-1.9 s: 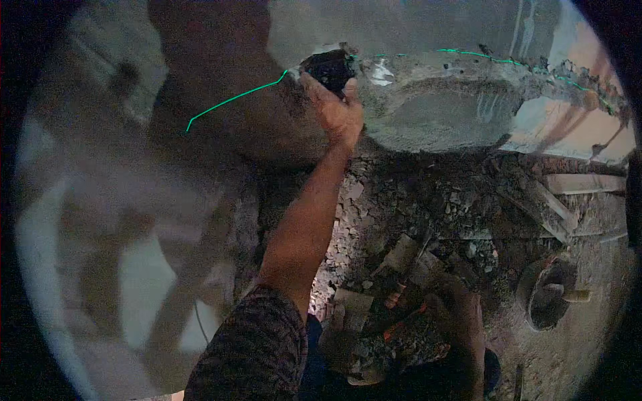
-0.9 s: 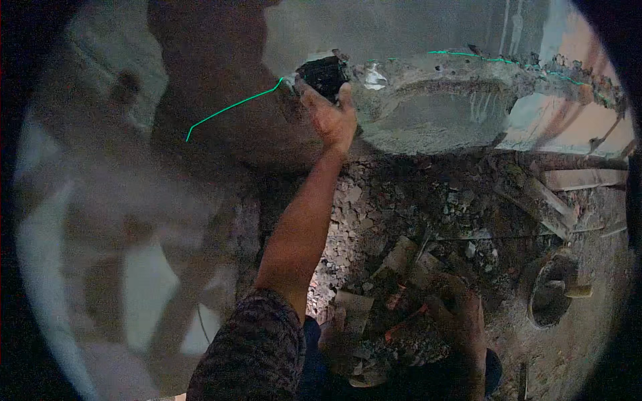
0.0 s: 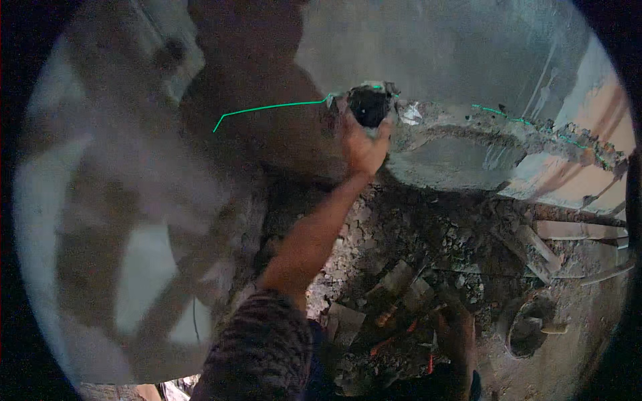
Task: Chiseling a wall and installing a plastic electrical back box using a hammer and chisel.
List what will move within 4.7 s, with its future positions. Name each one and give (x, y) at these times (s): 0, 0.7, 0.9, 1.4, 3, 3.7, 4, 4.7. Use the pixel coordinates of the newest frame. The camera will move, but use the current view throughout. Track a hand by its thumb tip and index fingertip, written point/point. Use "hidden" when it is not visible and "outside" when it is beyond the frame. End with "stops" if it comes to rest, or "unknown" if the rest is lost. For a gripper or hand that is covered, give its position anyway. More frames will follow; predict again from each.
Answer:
black plastic electrical back box: (369, 105) (374, 246) (373, 249) (389, 247) hidden hidden hidden hidden
left hand: (389, 124)/(344, 102) (375, 262)/(362, 234) (371, 267)/(361, 237) (382, 263)/(384, 233) unknown
right hand: (436, 315)/(445, 292) (428, 312)/(436, 294) (426, 306)/(436, 291) (415, 314)/(422, 305) outside/(460, 392) (591, 332)/(580, 331) unknown

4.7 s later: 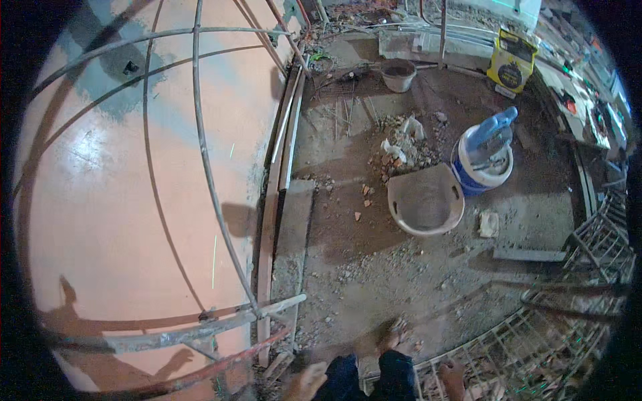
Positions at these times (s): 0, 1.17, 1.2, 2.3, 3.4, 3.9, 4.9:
translucent plastic water scoop: hidden hidden hidden (403, 79) (424, 67) (413, 160) (329, 332)
left hand: (325, 380)/(321, 367) (339, 115)/(330, 119) (344, 112)/(335, 113) (379, 69)/(371, 71) (370, 79)/(373, 74) (397, 114)/(407, 115) (467, 248)/(469, 247)
right hand: (439, 361)/(438, 365) (421, 160)/(422, 163) (420, 150)/(420, 153) (399, 78)/(402, 82) (417, 67)/(418, 70) (403, 149)/(403, 156) (331, 325)/(323, 325)

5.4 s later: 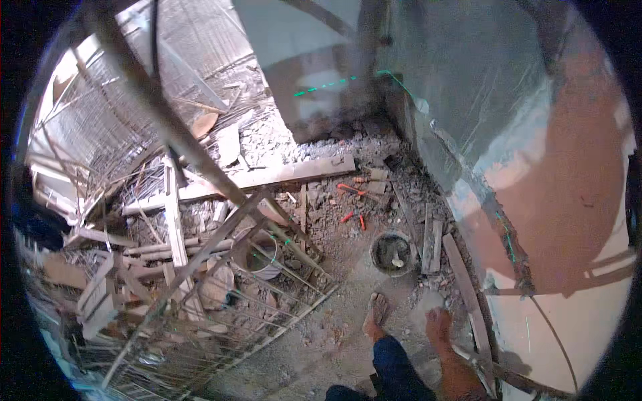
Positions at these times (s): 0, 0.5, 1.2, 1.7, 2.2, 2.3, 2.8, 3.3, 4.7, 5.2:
translucent plastic water scoop: (429, 307) (424, 227) (426, 128) (416, 185) (426, 129) (427, 130) (420, 175) (411, 186) (411, 226) (415, 247)
left hand: outside (312, 305)/(309, 302) (318, 234)/(314, 239) (317, 235)/(313, 233) (312, 250)/(308, 250) (311, 251)/(307, 250) (311, 247)/(311, 244) (313, 243)/(313, 242) (319, 242)/(314, 245) (313, 249)/(308, 249)
right hand: (427, 313)/(434, 311) (425, 234)/(430, 235) (428, 128)/(434, 131) (418, 179)/(425, 183) (425, 133)/(430, 135) (425, 135)/(430, 137) (420, 178)/(425, 179) (414, 184)/(419, 184) (407, 232)/(412, 232) (411, 255)/(416, 258)

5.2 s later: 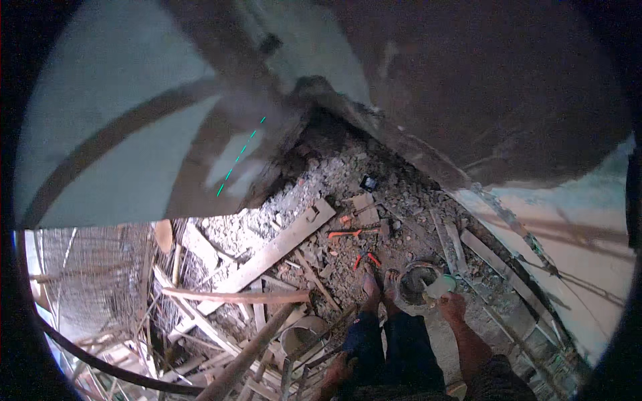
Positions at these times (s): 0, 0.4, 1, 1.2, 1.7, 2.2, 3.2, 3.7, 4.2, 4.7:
translucent plastic water scoop: (439, 288) (450, 297) (454, 322) (449, 337) (447, 336) (452, 332) (444, 211) (442, 239) (508, 263) (493, 290)
left hand: (357, 358)/(350, 351) (353, 356)/(346, 348) (345, 356)/(341, 342) (341, 353)/(339, 338) (357, 362)/(353, 338) (362, 362)/(356, 340) (371, 350)/(358, 332) (368, 347)/(356, 331) stops
right hand: (439, 299)/(444, 299) (448, 308)/(451, 308) (444, 332)/(446, 333) (441, 342)/(442, 344) (440, 346)/(440, 345) (449, 337)/(451, 336) (439, 229)/(442, 225) (440, 242)/(442, 237) (512, 265)/(515, 262) (495, 290)/(496, 286)

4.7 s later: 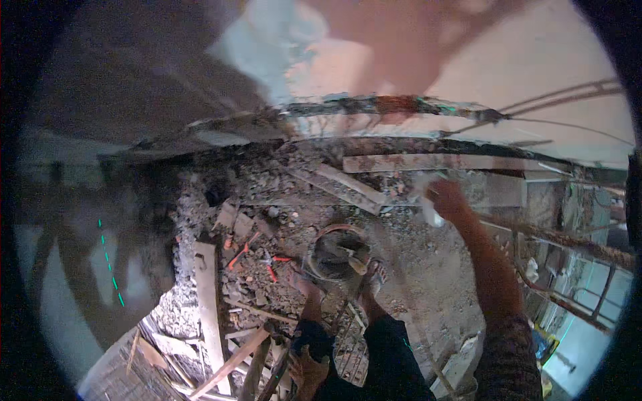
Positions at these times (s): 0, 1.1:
translucent plastic water scoop: (429, 198) (453, 206)
right hand: (432, 198)/(430, 191) (452, 200)/(450, 194)

